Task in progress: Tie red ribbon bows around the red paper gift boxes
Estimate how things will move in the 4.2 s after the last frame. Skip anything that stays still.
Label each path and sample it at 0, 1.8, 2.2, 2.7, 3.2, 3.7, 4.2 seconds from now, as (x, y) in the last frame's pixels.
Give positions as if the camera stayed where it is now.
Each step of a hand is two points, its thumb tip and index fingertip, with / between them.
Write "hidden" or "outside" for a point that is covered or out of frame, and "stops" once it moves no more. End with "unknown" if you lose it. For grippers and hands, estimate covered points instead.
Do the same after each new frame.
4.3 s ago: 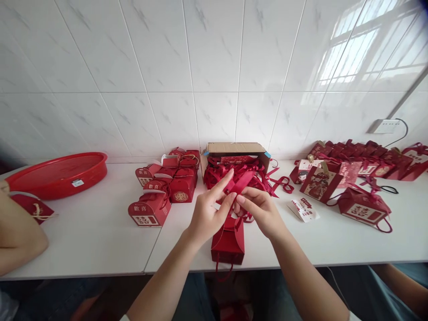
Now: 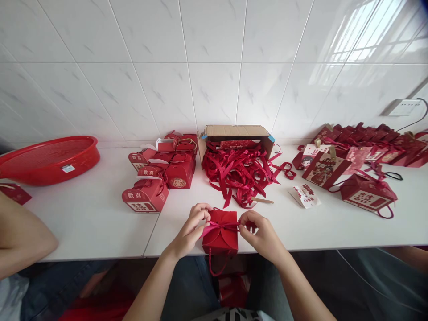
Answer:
red paper gift box with gold emblem: (221, 233) (358, 194) (365, 197) stops
red satin ribbon: (221, 226) (368, 183) (385, 187) stops
red paper gift box with lettered flaps: (145, 195) (145, 195) (145, 195) (148, 193) (221, 214) (216, 213) (214, 211)
red satin ribbon: hidden hidden hidden hidden hidden (254, 214) (279, 210)
left hand: (208, 221)/(208, 227) (198, 219)/(198, 213) (194, 216)/(193, 209) (159, 195)/(136, 189) (223, 226)/(209, 204) (221, 224)/(202, 204) (219, 222)/(200, 203)
right hand: (242, 227)/(243, 229) (330, 197)/(381, 205) (321, 209)/(329, 205) (315, 210)/(316, 208) (284, 214)/(286, 203) (252, 214)/(253, 216) (263, 208)/(266, 201)

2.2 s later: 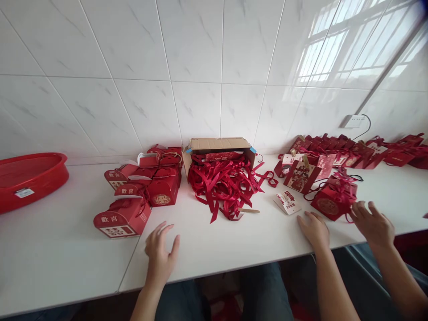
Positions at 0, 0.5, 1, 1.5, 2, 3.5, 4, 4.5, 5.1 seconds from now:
red paper gift box with lettered flaps: (122, 217) (127, 216) (208, 231) (202, 230) (201, 229) (206, 237) (204, 238) (205, 236) (213, 248)
red satin ribbon: hidden hidden hidden (242, 226) (265, 220) (299, 265) (301, 268) (305, 272) (248, 260)
looped red satin ribbon: hidden hidden hidden hidden hidden (256, 242) (257, 241) (258, 239) (275, 244)
left hand: (179, 236)/(179, 229) (140, 216)/(113, 212) (211, 244)/(195, 222) (208, 242)/(187, 223) (207, 240)/(185, 221) (207, 254)/(191, 225) (188, 221)/(190, 223) (172, 218)/(167, 219) (211, 249)/(217, 231)
right hand: (303, 215)/(310, 210) (297, 216)/(299, 214) (270, 224)/(271, 212) (240, 227)/(241, 229) (250, 220)/(253, 212) (339, 213)/(341, 220) unknown

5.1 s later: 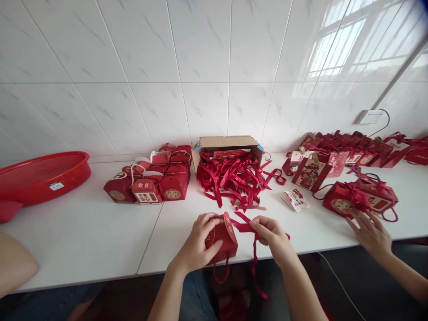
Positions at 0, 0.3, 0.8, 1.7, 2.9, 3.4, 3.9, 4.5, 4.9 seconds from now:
red satin ribbon: (255, 250) (250, 238) (250, 237) (246, 232) (234, 223) (206, 232) (204, 231) (202, 230) (210, 230)
left hand: (219, 239)/(225, 222) (220, 241)/(227, 221) (220, 242)/(228, 221) (220, 244)/(229, 223) (209, 242)/(207, 235) (194, 235)/(188, 226) (195, 237)/(188, 226) (193, 229)/(193, 231) (171, 235)/(166, 238)
right hand: (250, 220)/(255, 231) (243, 219)/(248, 230) (243, 219)/(249, 229) (242, 218)/(249, 227) (252, 212)/(249, 213) (212, 230)/(212, 236) (211, 231)/(212, 237) (219, 224)/(216, 216) (245, 251)/(243, 263)

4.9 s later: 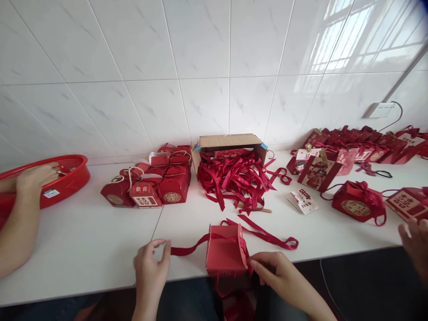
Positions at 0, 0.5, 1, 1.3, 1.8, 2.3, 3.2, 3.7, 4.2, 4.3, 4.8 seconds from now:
red satin ribbon: (213, 236) (220, 237) (219, 237) (220, 236) (218, 236) (203, 237) (202, 224) (226, 199) (220, 217) (221, 213) (224, 227)
left hand: (170, 243)/(166, 246) (197, 243)/(204, 241) (182, 234)/(186, 230) (171, 237)/(176, 231) (160, 238)/(163, 231) (167, 209)/(170, 200) (197, 202)/(209, 197) (228, 207)/(226, 224) (216, 214)/(209, 232) (215, 213)/(220, 234) (175, 241)/(172, 216)
right hand: (252, 262)/(249, 274) (252, 248)/(245, 259) (259, 232)/(250, 240) (273, 226)/(266, 225) (273, 231)/(271, 226) (268, 210)/(262, 205) (257, 203)/(256, 213) (230, 210)/(226, 216) (236, 219)/(218, 224) (235, 219)/(220, 221) (275, 223)/(267, 229)

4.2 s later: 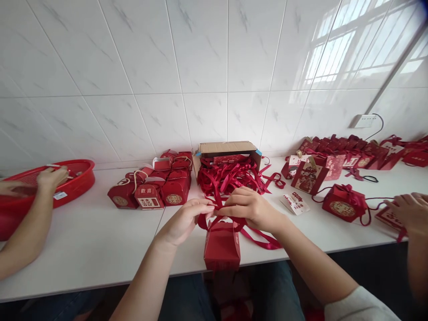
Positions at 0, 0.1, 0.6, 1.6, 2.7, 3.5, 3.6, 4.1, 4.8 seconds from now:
red paper gift box with lettered flaps: (222, 247) (222, 247) (222, 247) (221, 243) (221, 245) (231, 257) (232, 256) (229, 255) (226, 251)
red satin ribbon: (218, 209) (219, 206) (222, 221) (220, 232) (220, 236) (227, 236) (228, 236) (228, 239) (225, 240)
left hand: (214, 206)/(209, 221) (214, 206)/(218, 223) (179, 233)/(176, 212) (208, 234)/(199, 246) (201, 235)/(189, 250) (220, 245)/(231, 225) (220, 246)/(234, 226) (218, 238)/(225, 240) (204, 236)/(206, 234)
right hand: (231, 210)/(217, 215) (230, 210)/(218, 213) (266, 217)/(259, 224) (234, 231)/(243, 239) (243, 229)/(246, 232) (226, 243)/(229, 247) (225, 246)/(226, 246) (239, 244)/(239, 245) (252, 248)/(253, 248)

